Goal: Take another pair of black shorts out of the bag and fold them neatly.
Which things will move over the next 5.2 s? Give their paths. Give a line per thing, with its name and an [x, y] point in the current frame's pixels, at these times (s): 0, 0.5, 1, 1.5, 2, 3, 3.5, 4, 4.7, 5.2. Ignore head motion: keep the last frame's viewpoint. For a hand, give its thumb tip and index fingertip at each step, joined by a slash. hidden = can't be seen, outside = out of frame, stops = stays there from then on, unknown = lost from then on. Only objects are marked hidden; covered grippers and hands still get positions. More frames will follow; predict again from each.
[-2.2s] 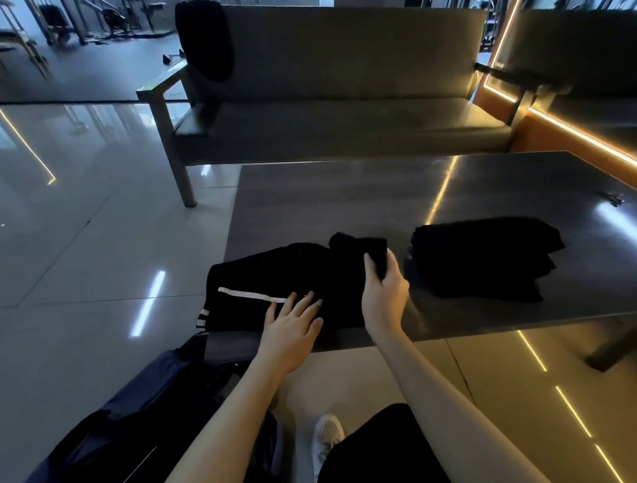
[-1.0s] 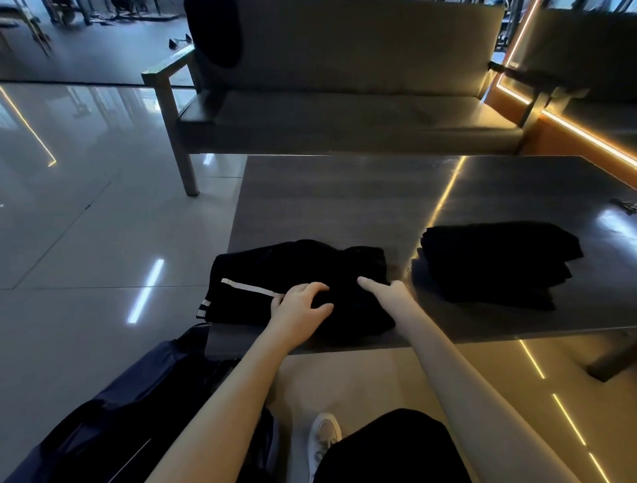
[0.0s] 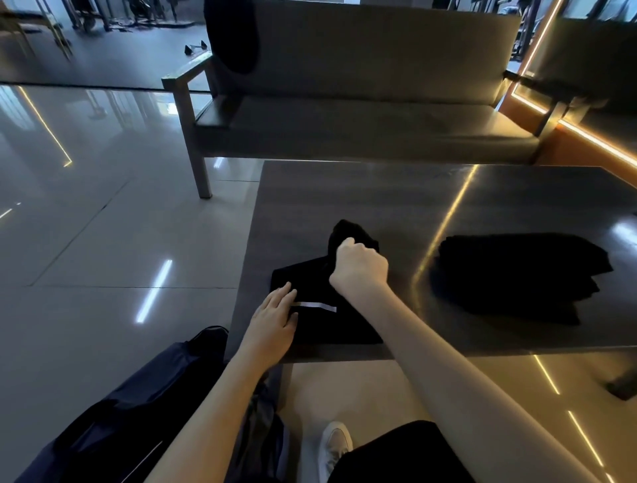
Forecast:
black shorts with white stripe: [328, 294] [325, 284] [320, 288] [320, 291] [323, 295] [320, 309] [315, 309] [319, 306] [322, 315] [235, 343]
left hand: [295, 309]/[294, 283] [279, 292]/[288, 282] [277, 279]/[290, 286] [297, 255]/[286, 260] [300, 283]/[295, 262] [298, 295]/[286, 299] [284, 306]/[275, 305] [279, 316]/[257, 313] [263, 319]/[252, 320] [135, 381]/[140, 400]
right hand: [342, 265]/[351, 246] [295, 333]/[306, 293] [307, 344]/[300, 321] [302, 353]/[299, 326] [315, 319]/[308, 320] [345, 283]/[347, 259] [322, 309]/[312, 291] [310, 359]/[306, 308] [330, 370]/[320, 364] [267, 314]/[258, 310]

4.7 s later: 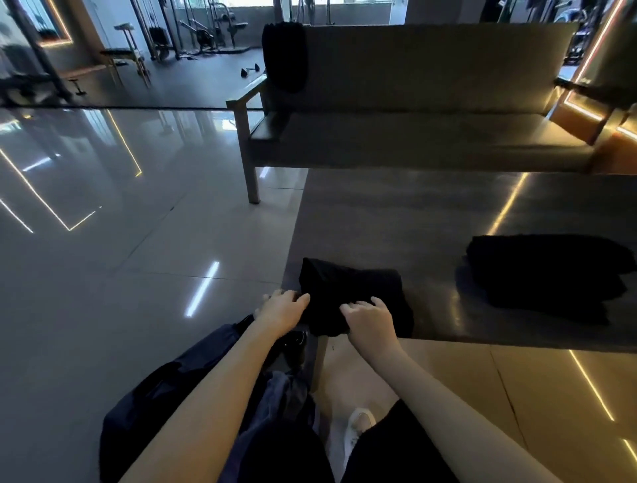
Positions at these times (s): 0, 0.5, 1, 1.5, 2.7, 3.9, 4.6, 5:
black shorts with white stripe: [353, 294] [284, 303] [193, 342] [148, 391] [180, 402] [176, 402] [169, 412] [172, 406]
left hand: [305, 293]/[295, 296] [210, 327]/[211, 344] [131, 397]/[126, 413] [130, 425]/[130, 428] [147, 423]/[151, 408] [127, 380]/[129, 381] [118, 374]/[120, 375] [126, 393]/[131, 394]
right hand: [359, 340]/[350, 333] [309, 282]/[303, 280] [215, 321]/[205, 315] [179, 373]/[173, 376] [229, 403]/[213, 397] [219, 410]/[206, 398] [165, 420]/[163, 414] [187, 408]/[188, 403]

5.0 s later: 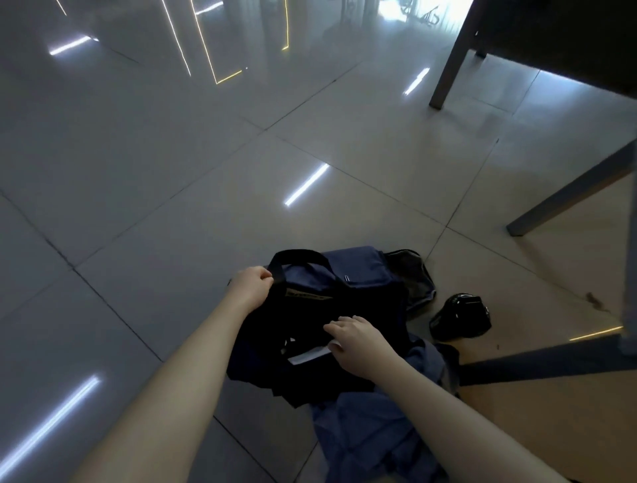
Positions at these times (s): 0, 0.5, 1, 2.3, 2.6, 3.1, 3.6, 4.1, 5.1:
navy duffel bag: [323, 317] [341, 330] stops
left hand: [268, 280]/[270, 281] [320, 264]/[314, 276] outside outside outside outside outside outside outside
right hand: [331, 338]/[329, 329] [393, 326]/[387, 293] outside unknown

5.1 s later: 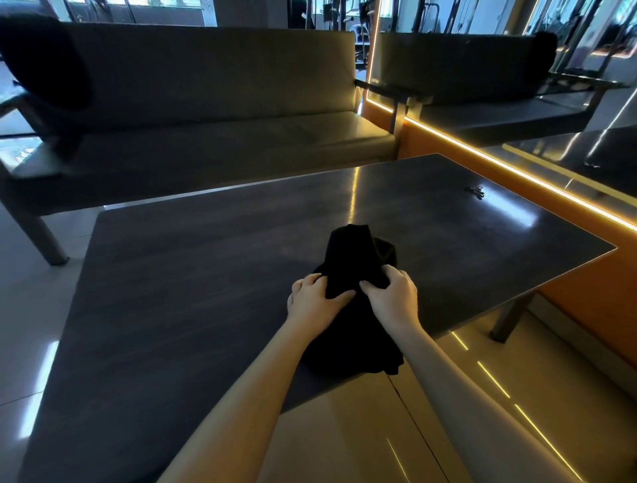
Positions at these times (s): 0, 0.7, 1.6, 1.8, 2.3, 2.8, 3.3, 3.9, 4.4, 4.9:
folded black garment: [353, 294] [317, 289] outside outside outside outside outside outside outside hidden
left hand: [350, 286]/[330, 275] [314, 270]/[308, 256] outside outside outside outside outside outside outside outside
right hand: [364, 278]/[367, 272] [323, 265]/[318, 274] outside outside outside outside outside outside outside outside

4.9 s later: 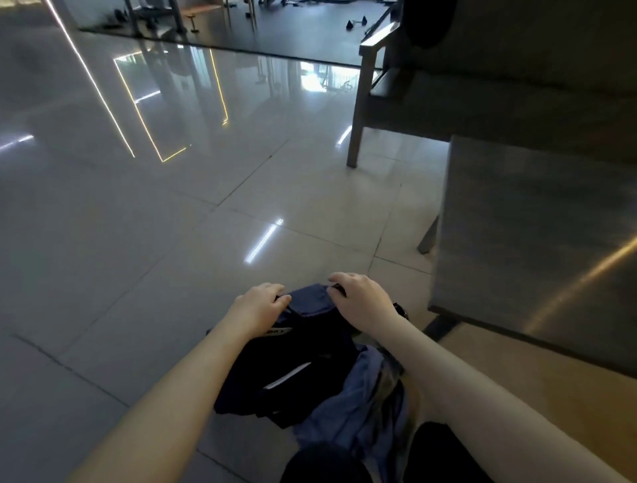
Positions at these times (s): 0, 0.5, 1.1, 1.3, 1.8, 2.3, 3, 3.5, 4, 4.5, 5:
folded black garment: hidden outside outside outside outside outside [449, 297] [325, 334] [312, 354] [303, 357] [282, 351]
left hand: [287, 293]/[283, 285] [427, 265]/[414, 258] outside outside outside outside [362, 308]/[338, 316] [259, 340]/[247, 343] [245, 343]/[247, 326] [249, 325]/[250, 326] [239, 301]/[237, 305]
right hand: [331, 284]/[328, 276] [504, 291]/[496, 266] outside outside outside outside [463, 279]/[452, 228] [325, 323]/[317, 292] [308, 342]/[299, 319] [303, 349]/[294, 338] [275, 346]/[255, 337]

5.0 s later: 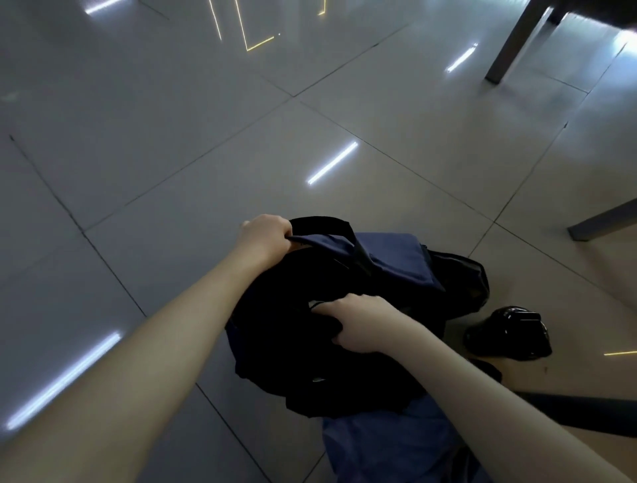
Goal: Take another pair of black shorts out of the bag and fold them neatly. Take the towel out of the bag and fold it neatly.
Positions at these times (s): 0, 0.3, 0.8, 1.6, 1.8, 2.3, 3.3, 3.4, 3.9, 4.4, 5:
folded black garment: [338, 334] [323, 313] [316, 307] [353, 319] [353, 319] hidden hidden hidden hidden hidden hidden
navy duffel bag: [343, 314] [343, 314] [346, 313] [335, 313] [323, 316] stops
blue-gray towel: [388, 443] [388, 443] [388, 443] [388, 443] [388, 443] [388, 443] [418, 439] [426, 442] outside outside hidden
left hand: [292, 235]/[287, 239] [292, 241]/[284, 244] [289, 237]/[277, 240] [300, 293]/[305, 262] [327, 325]/[331, 297] [419, 422]/[409, 404] [465, 394]/[474, 401] [470, 391]/[476, 390] [610, 457]/outside unknown
right hand: [331, 326]/[302, 299] [327, 301]/[308, 285] [311, 289]/[309, 292] [355, 347]/[363, 331] [393, 366]/[396, 334] [478, 468]/[480, 450] [520, 449]/[511, 438] [528, 442]/[514, 426] outside/[604, 392] unknown

